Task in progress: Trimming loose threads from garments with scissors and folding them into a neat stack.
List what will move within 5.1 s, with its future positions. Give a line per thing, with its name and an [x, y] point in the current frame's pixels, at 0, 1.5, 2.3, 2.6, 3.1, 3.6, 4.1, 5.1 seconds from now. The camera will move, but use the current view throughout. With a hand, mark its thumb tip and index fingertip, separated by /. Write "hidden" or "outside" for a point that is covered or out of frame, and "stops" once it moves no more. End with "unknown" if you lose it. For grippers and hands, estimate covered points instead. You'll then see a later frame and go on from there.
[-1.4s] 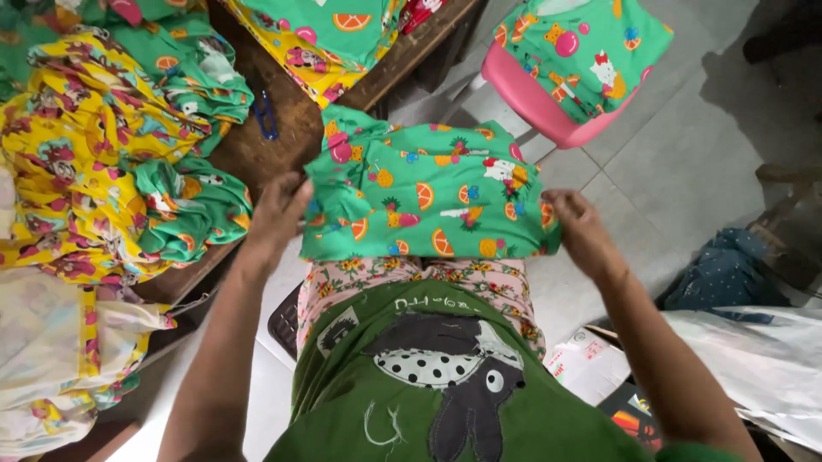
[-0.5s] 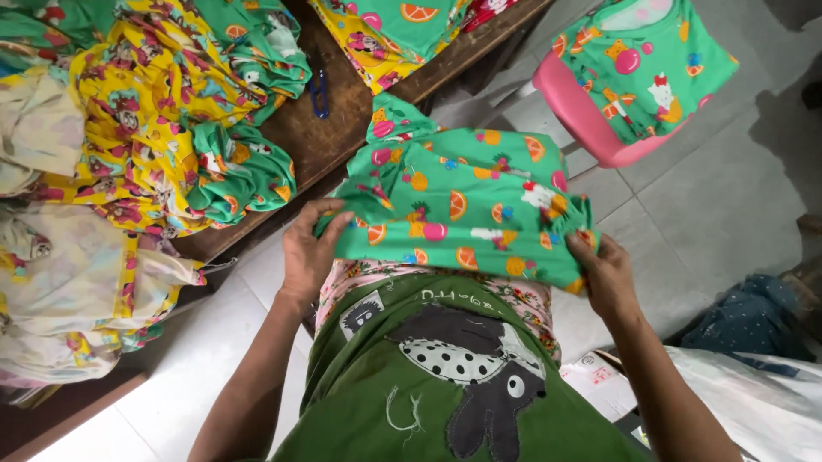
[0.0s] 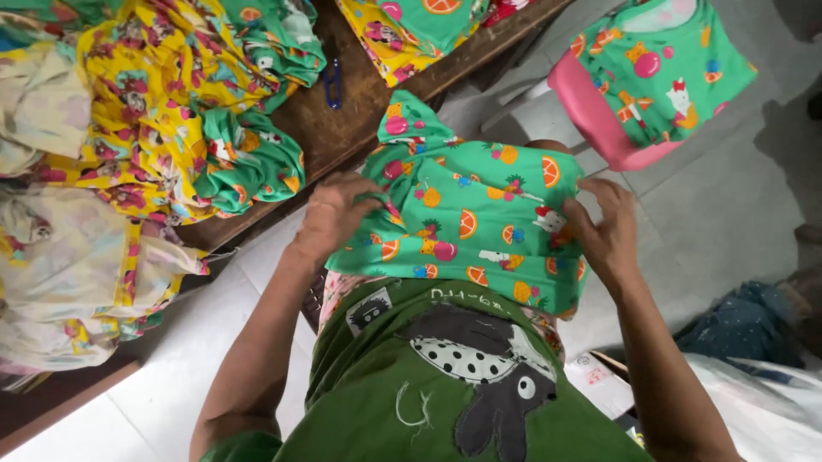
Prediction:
green fruit-print shirt: [462, 216] [481, 238] [433, 241] [384, 234] [394, 218] [451, 217] [459, 216] [438, 209]
left hand: [384, 203]/[387, 187] [416, 222]/[412, 196] [432, 232]/[462, 210] [329, 186]/[371, 192] [378, 200]/[378, 200] [487, 183]/[474, 179] [536, 203]/[507, 184] [372, 206]/[347, 179]
right hand: [568, 199]/[579, 184] [604, 234]/[582, 254] [483, 199]/[499, 179] [389, 205]/[386, 188] [458, 205]/[463, 206] [460, 266]/[500, 246] [490, 259]/[507, 234] [477, 204]/[474, 182]

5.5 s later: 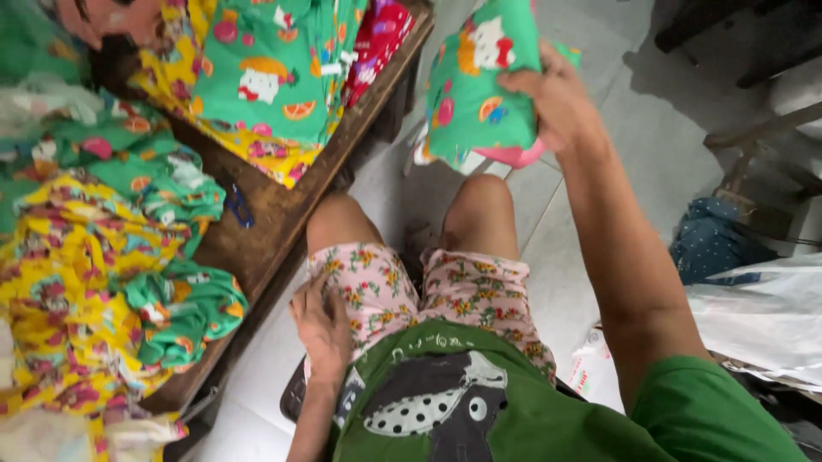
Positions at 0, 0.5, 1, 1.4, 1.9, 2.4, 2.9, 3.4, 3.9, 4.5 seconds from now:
green fruit-print shirt: [482, 87] [509, 66] [522, 28] [410, 230] [428, 210] [533, 55] [532, 60] [527, 52] [528, 55] [513, 62]
left hand: [331, 290]/[323, 273] [336, 273]/[333, 259] [429, 194]/[453, 187] [383, 208]/[413, 197] [393, 163]/[428, 165] [523, 9]/outside [500, 10]/outside [535, 20]/[545, 6] [526, 35]/[537, 25] [529, 34]/[534, 15]
right hand: [497, 80]/[498, 48] [564, 66]/[565, 55] [552, 10]/outside [478, 237]/[451, 231] [488, 189]/[483, 169] [621, 7]/[619, 22] [586, 32]/[601, 19] [557, 75]/[571, 65] [570, 90]/[575, 78] [538, 35]/[563, 24]

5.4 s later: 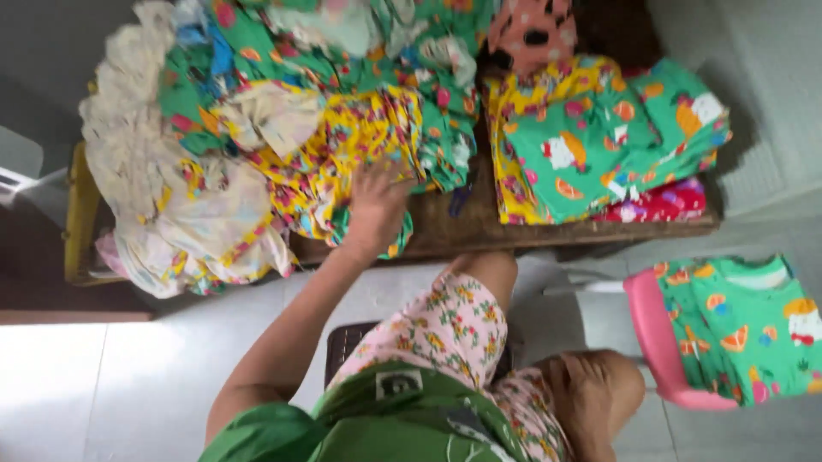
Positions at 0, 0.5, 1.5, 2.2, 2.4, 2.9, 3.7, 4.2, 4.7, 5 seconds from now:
green fruit-print shirt: hidden outside [401, 175] [609, 388] [573, 390] [508, 387] [525, 365] [502, 369] [500, 356] [467, 353]
left hand: [403, 196]/[418, 179] outside [441, 58]/[449, 71] [528, 253]/[538, 255] [533, 303]/[544, 299] [535, 361]/[550, 358] [489, 315]/[506, 323] [503, 356]/[505, 354] [459, 315]/[466, 307] [449, 300]/[461, 277]
right hand: [549, 374]/[557, 372] [554, 383]/[567, 384] [539, 326]/[555, 307] [659, 420]/[699, 389] [646, 401]/[681, 377] [502, 382]/[502, 381] [587, 372]/[580, 362] [545, 396]/[527, 370] [542, 376]/[566, 362] [483, 346]/[501, 324]

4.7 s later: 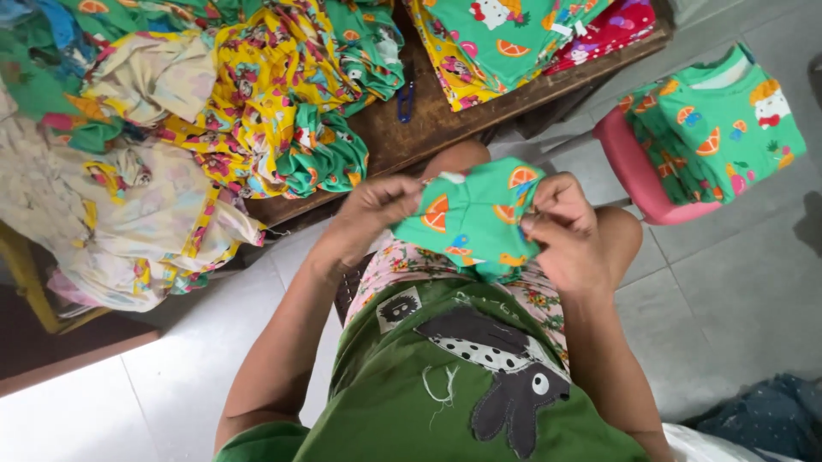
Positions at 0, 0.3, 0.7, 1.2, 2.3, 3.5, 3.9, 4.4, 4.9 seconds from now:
green fruit-print shirt: [475, 218] [441, 224] [454, 230] [479, 219] [454, 211] [453, 212] [466, 216] [468, 210] [473, 207]
blue thread snips: [405, 100] [405, 100] [405, 100] [405, 100] [405, 100] [496, 206] [507, 196] [496, 218] [494, 214]
left hand: [424, 195]/[429, 185] [401, 176]/[405, 147] [437, 201]/[451, 182] [455, 216]/[464, 211] [428, 172]/[424, 171] [455, 194]/[447, 170] [471, 202]/[464, 173] [469, 197]/[460, 165] [478, 197]/[465, 162]
right hand: [523, 222]/[542, 201] [457, 216]/[468, 187] [478, 205]/[476, 201] [514, 173]/[509, 173] [442, 168]/[442, 160] [464, 198]/[471, 178] [482, 191]/[483, 190] [484, 211]/[490, 212] [484, 210]/[483, 218]

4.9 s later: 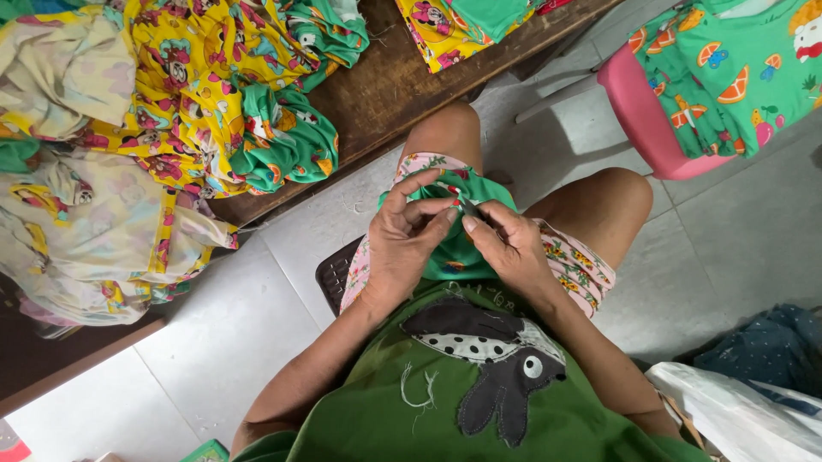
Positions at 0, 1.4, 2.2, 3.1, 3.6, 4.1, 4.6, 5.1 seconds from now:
green fruit-print shirt: [452, 225] [447, 220] [441, 226] [446, 222] [445, 221] [436, 213] [465, 141] [466, 239]
blue thread snips: [480, 216] [435, 252] [492, 234] [471, 227] [497, 241] [530, 211] [818, 216] [632, 238]
left hand: [457, 211]/[439, 169] [412, 221]/[410, 202] [438, 226]/[422, 195] [450, 229]/[432, 191] [436, 236]/[436, 210] [310, 205]/[303, 189] [139, 170]/[144, 161] [346, 257]/[346, 257]
right hand: [466, 221]/[467, 228] [438, 242]/[436, 245] [450, 220]/[453, 219] [465, 234]/[464, 246] [458, 252]/[461, 235] [501, 220]/[512, 219] [755, 177]/[761, 207] [553, 324]/[553, 323]

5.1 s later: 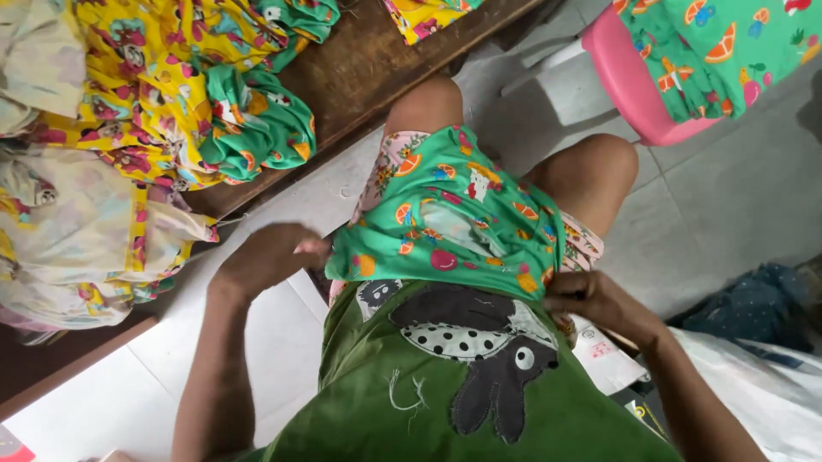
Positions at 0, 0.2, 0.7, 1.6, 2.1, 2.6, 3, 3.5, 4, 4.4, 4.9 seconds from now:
green fruit-print shirt: [450, 221] [466, 221] [460, 216] [421, 198] [409, 199] [424, 193] [430, 199] [425, 197] stops
blue thread snips: [618, 210] [575, 218] [493, 204] [503, 130] [499, 164] [523, 203] [504, 211] [507, 182] [503, 184] [499, 185] [490, 165]
left hand: [325, 247]/[326, 247] [416, 208]/[413, 182] [416, 188]/[424, 179] [350, 251]/[357, 255] [328, 195]/[331, 188] [432, 197]/[424, 205] [407, 178]/[409, 185] [430, 212]/[432, 201] [367, 165]/[439, 178] [399, 187]/[430, 175] [402, 194]/[386, 176]
right hand: [542, 301]/[542, 301] [545, 221]/[554, 227] [469, 213]/[473, 201] [472, 123]/[478, 150] [471, 181]/[474, 168] [476, 213]/[494, 202] [467, 220]/[468, 222] [473, 186]/[471, 184] [448, 187]/[447, 183] [446, 201]/[454, 187] [455, 174]/[459, 174]

